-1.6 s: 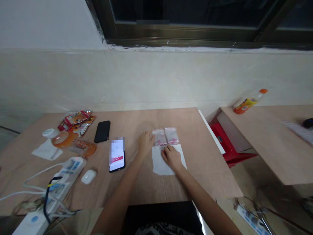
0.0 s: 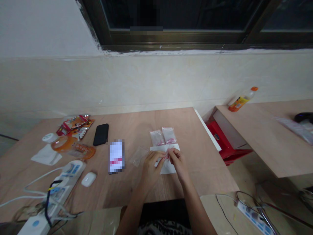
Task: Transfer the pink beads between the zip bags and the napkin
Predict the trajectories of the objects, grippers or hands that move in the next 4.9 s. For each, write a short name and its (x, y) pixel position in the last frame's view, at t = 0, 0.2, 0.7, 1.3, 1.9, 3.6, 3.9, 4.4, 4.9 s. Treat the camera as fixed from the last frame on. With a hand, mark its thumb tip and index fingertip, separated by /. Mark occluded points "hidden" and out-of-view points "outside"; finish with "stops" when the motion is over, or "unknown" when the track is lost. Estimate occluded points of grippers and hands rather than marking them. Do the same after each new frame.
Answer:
small clear zip bag: (164, 155) (166, 151) (167, 161) (166, 162) (166, 156) (158, 156) (157, 163) (140, 153) (144, 154)
left hand: (164, 158)/(167, 159) (166, 164)/(165, 159) (166, 165)/(166, 166) (166, 168)/(168, 171) (159, 159)/(160, 162) (154, 154)/(152, 143) (155, 164)/(154, 155) (137, 154)/(135, 148) (150, 159)/(150, 149)
right hand: (169, 149)/(168, 159) (168, 154)/(168, 161) (165, 165)/(165, 170) (167, 170)/(167, 176) (172, 154)/(172, 157) (166, 148)/(167, 156) (161, 152)/(165, 160) (169, 145)/(171, 154) (165, 149)/(167, 152)

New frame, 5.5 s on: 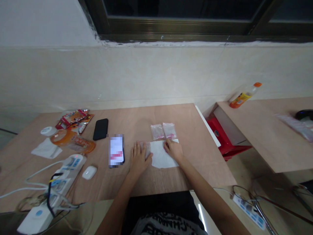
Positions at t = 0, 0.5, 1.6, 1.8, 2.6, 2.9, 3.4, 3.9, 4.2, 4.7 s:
small clear zip bag: (157, 132) (157, 132) (157, 132) (157, 132) (157, 132) (158, 127) (155, 132) (157, 141) (161, 140) (162, 145)
left hand: (150, 154)/(144, 143) (155, 145)/(155, 142) (154, 139)/(155, 140) (153, 138)/(154, 139) (159, 134)/(159, 133) (158, 134)/(160, 134) (146, 132)/(145, 133) (155, 140)/(153, 140) (162, 144)/(162, 145) (159, 145)/(160, 148)
right hand: (165, 144)/(166, 144) (165, 143)/(165, 144) (174, 137)/(174, 138) (173, 136)/(174, 137) (172, 138)/(171, 138) (170, 138)/(170, 138) (166, 136)/(164, 133) (164, 141)/(164, 144) (162, 145)/(161, 147) (162, 145)/(161, 150)

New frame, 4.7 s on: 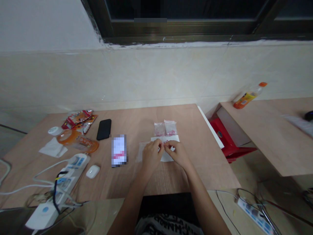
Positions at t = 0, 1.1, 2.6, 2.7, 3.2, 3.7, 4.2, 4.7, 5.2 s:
small clear zip bag: (163, 145) (163, 147) (160, 149) (160, 150) (160, 150) (159, 148) (143, 150) stops
left hand: (161, 145)/(162, 148) (165, 146)/(165, 150) (156, 145)/(155, 143) (158, 146)/(155, 143) (157, 155)/(156, 143) (154, 153)/(156, 146) (145, 157)/(146, 154) (146, 167)/(145, 161) (157, 145)/(157, 143)
right hand: (164, 146)/(163, 150) (166, 144)/(161, 148) (170, 142)/(170, 150) (170, 142)/(170, 151) (170, 140)/(171, 149) (169, 139)/(170, 148) (169, 138)/(170, 144) (168, 140)/(170, 142) (168, 140)/(169, 142)

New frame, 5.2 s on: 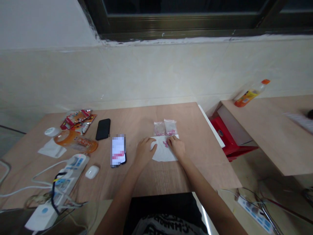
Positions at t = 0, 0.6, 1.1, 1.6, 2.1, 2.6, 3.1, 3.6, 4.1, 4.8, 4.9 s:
small clear zip bag: (159, 129) (159, 129) (161, 127) (165, 129) (163, 131) (162, 138) stops
left hand: (156, 145)/(157, 142) (171, 135)/(168, 134) (171, 132)/(171, 130) (159, 135)/(160, 133) (154, 134)/(152, 129) (161, 136)/(162, 137) (160, 138)/(161, 138) (165, 141)/(166, 142) (161, 141)/(162, 143) (153, 137)/(161, 136) (153, 137)/(160, 136)
right hand: (168, 139)/(169, 141) (167, 140)/(168, 139) (168, 139)/(169, 140) (172, 131)/(172, 126) (173, 135)/(173, 136) (165, 143)/(163, 144) (165, 145)/(161, 144) (166, 139)/(165, 140) (171, 139)/(171, 142) stops

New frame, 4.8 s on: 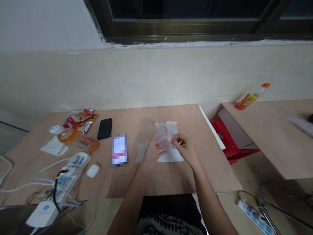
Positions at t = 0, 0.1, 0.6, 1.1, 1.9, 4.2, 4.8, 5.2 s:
small clear zip bag: (164, 140) (164, 140) (166, 139) (164, 138) (166, 142) (157, 149) (142, 145) (140, 148)
left hand: (155, 137)/(162, 136) (154, 137)/(161, 137) (153, 139)/(157, 136) (154, 137)/(159, 136) (155, 139)/(157, 134) (158, 153)/(152, 142) (142, 153)/(140, 148) (142, 155)/(140, 150)
right hand: (173, 140)/(172, 144) (174, 140)/(173, 144) (175, 139)/(177, 138) (172, 137)/(171, 140) (172, 138)/(169, 139) (163, 141)/(167, 147) (181, 131)/(181, 139) (178, 130)/(178, 138)

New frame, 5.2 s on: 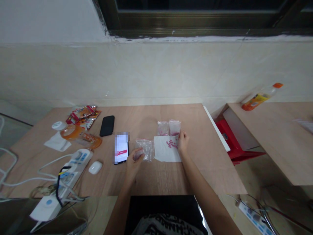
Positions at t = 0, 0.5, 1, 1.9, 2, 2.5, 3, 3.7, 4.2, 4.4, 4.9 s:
small clear zip bag: (144, 149) (143, 148) (146, 148) (153, 144) (154, 143) (153, 152) stops
small clear zip bag: (163, 128) (163, 128) (163, 128) (163, 128) (163, 128) (163, 128) (163, 128) (162, 134) (163, 141) (164, 142) (167, 141)
left hand: (144, 154)/(142, 149) (145, 154)/(144, 150) (146, 154)/(145, 148) (153, 155)/(150, 147) (152, 153)/(150, 146) (166, 141)/(161, 134) (166, 139)/(163, 135) (158, 135)/(155, 131) (156, 136)/(153, 131) (154, 136)/(152, 131) (170, 144)/(170, 146)
right hand: (181, 130)/(181, 138) (177, 130)/(177, 138) (177, 131)/(177, 139) (179, 131)/(177, 138) (179, 131)/(177, 138) (180, 130)/(177, 137) (182, 130)/(180, 136) (172, 136)/(169, 133) (170, 141)/(169, 142) (172, 142)/(172, 145) (171, 145)/(170, 146)

